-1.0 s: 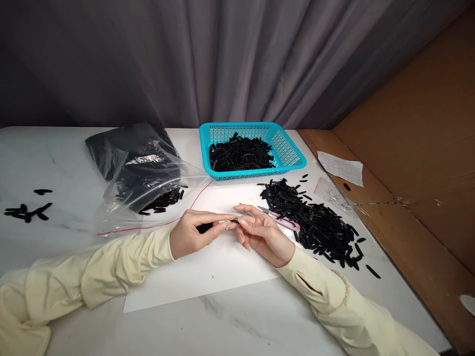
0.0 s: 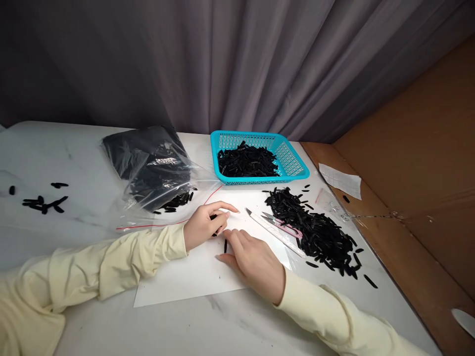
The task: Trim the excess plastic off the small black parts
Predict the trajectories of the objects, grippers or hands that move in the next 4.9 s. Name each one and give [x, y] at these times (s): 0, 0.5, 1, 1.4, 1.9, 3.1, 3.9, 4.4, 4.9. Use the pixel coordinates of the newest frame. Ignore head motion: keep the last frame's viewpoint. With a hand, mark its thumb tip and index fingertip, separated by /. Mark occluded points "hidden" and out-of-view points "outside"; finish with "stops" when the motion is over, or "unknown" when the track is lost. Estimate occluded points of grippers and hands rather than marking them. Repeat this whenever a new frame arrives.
small black plastic part: [226, 246] [241, 230] [244, 228] [252, 224] [247, 226] [242, 223] [243, 224] [243, 223] hidden
left hand: [233, 214]/[239, 213] [234, 223]/[242, 221] [237, 227]/[245, 217] [237, 230]/[244, 218] [240, 231]/[246, 225] [238, 222]/[243, 226] [240, 224]/[246, 219] [239, 225]/[247, 220] [234, 212]/[244, 211]
right hand: [219, 255]/[221, 242] [245, 229]/[246, 228] [248, 229]/[245, 223] [255, 221]/[253, 221] [252, 221]/[253, 220] [248, 226]/[249, 220] [247, 230]/[249, 221] [251, 223]/[247, 220] [270, 165]/[276, 159]

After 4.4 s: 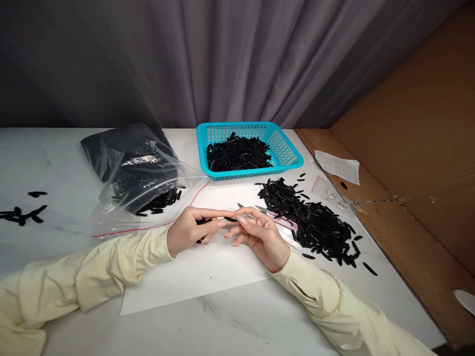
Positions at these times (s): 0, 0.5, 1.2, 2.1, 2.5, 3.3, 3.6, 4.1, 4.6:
small black plastic part: hidden hidden hidden hidden hidden [234, 222] [235, 221] [237, 231] [236, 227]
handful of black plastic parts: [203, 223] [201, 223] [199, 229] [193, 221] [197, 222] [204, 216] [207, 224] [208, 233] [206, 237]
left hand: [226, 223]/[236, 216] [222, 209]/[234, 206] [215, 214]/[216, 220] [213, 201]/[225, 196] [216, 203]/[230, 198] [230, 214]/[228, 221] [229, 226]/[233, 225] [229, 235]/[233, 231] [227, 232]/[239, 222]
right hand: [238, 220]/[235, 216] [256, 155]/[262, 148] [200, 238]/[194, 229] [201, 235]/[209, 226] [205, 226]/[204, 228] [240, 227]/[239, 233] [235, 230]/[237, 233] [230, 234]/[234, 240] [236, 229]/[227, 234]

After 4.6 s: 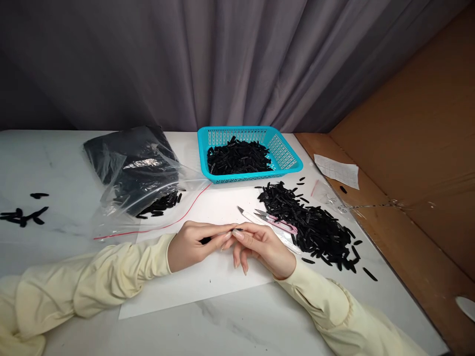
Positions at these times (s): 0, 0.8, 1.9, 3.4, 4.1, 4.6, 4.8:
left hand: [226, 236]/[239, 225] [226, 236]/[237, 226] [225, 237]/[235, 228] [225, 233]/[235, 226] [225, 236]/[236, 226] [224, 235]/[236, 225] [225, 229]/[233, 217]
right hand: [236, 233]/[226, 237] [241, 225]/[226, 240] [241, 230]/[233, 244] [241, 229]/[235, 238] [241, 228]/[235, 237] [240, 230]/[236, 236] [246, 228]/[241, 229]

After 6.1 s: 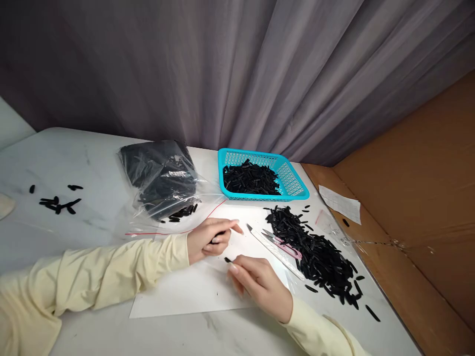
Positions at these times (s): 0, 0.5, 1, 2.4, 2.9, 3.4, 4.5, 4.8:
small black plastic part: [228, 261] [251, 250] [249, 248] [247, 245] stops
handful of black plastic parts: [217, 237] [221, 244] stops
left hand: [237, 219]/[240, 231] [246, 249]/[250, 250] [247, 248]/[245, 250] [238, 247]/[248, 243] [237, 247]/[246, 240] [238, 248]/[246, 242] [241, 246]/[246, 243] [244, 246]/[246, 242]
right hand: [230, 263]/[235, 285] [255, 248]/[256, 273] [253, 243]/[249, 267] [254, 241]/[256, 251] [254, 243]/[252, 245] stops

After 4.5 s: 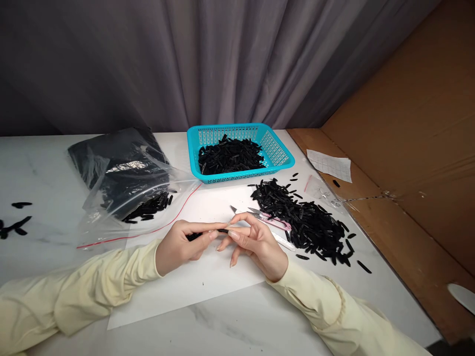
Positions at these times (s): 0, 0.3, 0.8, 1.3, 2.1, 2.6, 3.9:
small black plastic part: [223, 230] [224, 231] [225, 231] [232, 214] hidden hidden hidden
left hand: [218, 232]/[228, 226] [220, 232]/[228, 225] [221, 233]/[229, 227] [219, 227]/[227, 216] [210, 205]/[207, 222] [217, 220]/[226, 223] [218, 234]/[223, 222]
right hand: [230, 232]/[233, 224] [231, 230]/[233, 225] [232, 226]/[232, 225] [241, 215]/[244, 211] [200, 224]/[200, 229] [229, 218]/[232, 224] [227, 233]/[218, 227]

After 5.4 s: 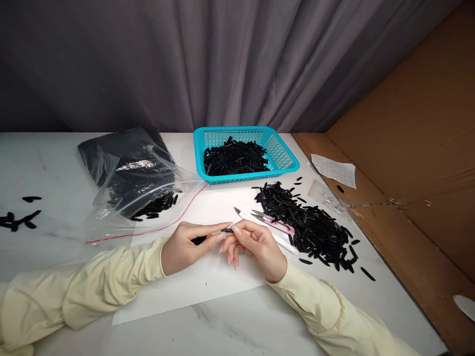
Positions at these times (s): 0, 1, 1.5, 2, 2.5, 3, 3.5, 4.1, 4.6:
long white craft knife: [268, 232] [268, 232] [268, 232] [285, 240] [330, 226] [302, 226] [313, 260] [307, 257] [299, 271]
left hand: [220, 234]/[231, 224] [221, 234]/[229, 222] [223, 228]/[224, 238] [224, 224]/[231, 230] [222, 224]/[221, 238] [221, 226]/[223, 237] [221, 227]/[225, 242] [221, 228]/[223, 244] [221, 227]/[220, 243]
right hand: [235, 228]/[232, 238] [234, 232]/[231, 231] [242, 228]/[241, 227] [264, 225]/[250, 218] [270, 220]/[268, 223] [258, 230]/[263, 238] [240, 240]/[239, 248] [238, 240]/[242, 252] [238, 241]/[236, 251]

